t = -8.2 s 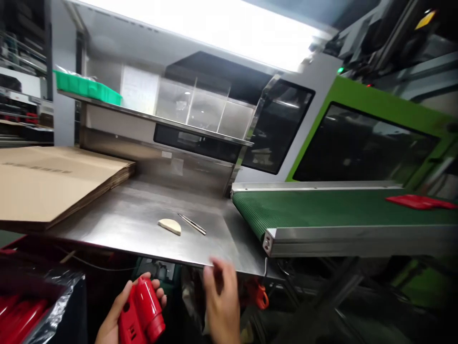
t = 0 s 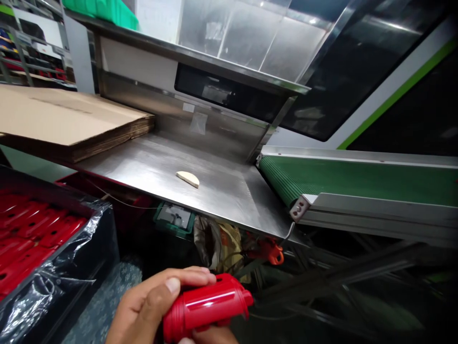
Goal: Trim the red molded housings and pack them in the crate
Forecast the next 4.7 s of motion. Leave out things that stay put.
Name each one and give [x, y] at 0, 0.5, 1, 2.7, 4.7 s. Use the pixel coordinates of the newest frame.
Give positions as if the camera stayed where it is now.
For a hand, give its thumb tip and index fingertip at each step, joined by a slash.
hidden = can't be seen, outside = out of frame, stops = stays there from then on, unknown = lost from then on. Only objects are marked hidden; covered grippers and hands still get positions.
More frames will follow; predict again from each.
red molded housing: hidden hidden [168, 262] [132, 252] [130, 253]
metal trimming knife: hidden hidden [203, 328] [230, 181] [230, 181]
cream half-round pad: [188, 178] [188, 178] [188, 178] [180, 182] [211, 203]

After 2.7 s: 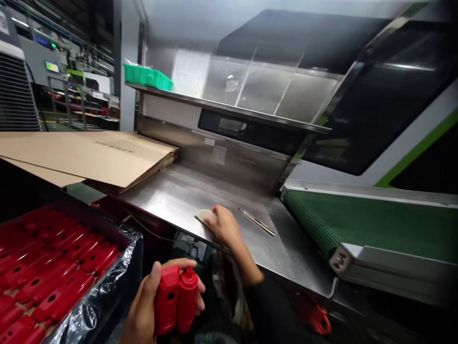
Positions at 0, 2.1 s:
red molded housing: [176, 299] [185, 305]
cream half-round pad: [205, 217] [240, 246]
right hand: [208, 218]/[213, 217] [243, 252]/[243, 238]

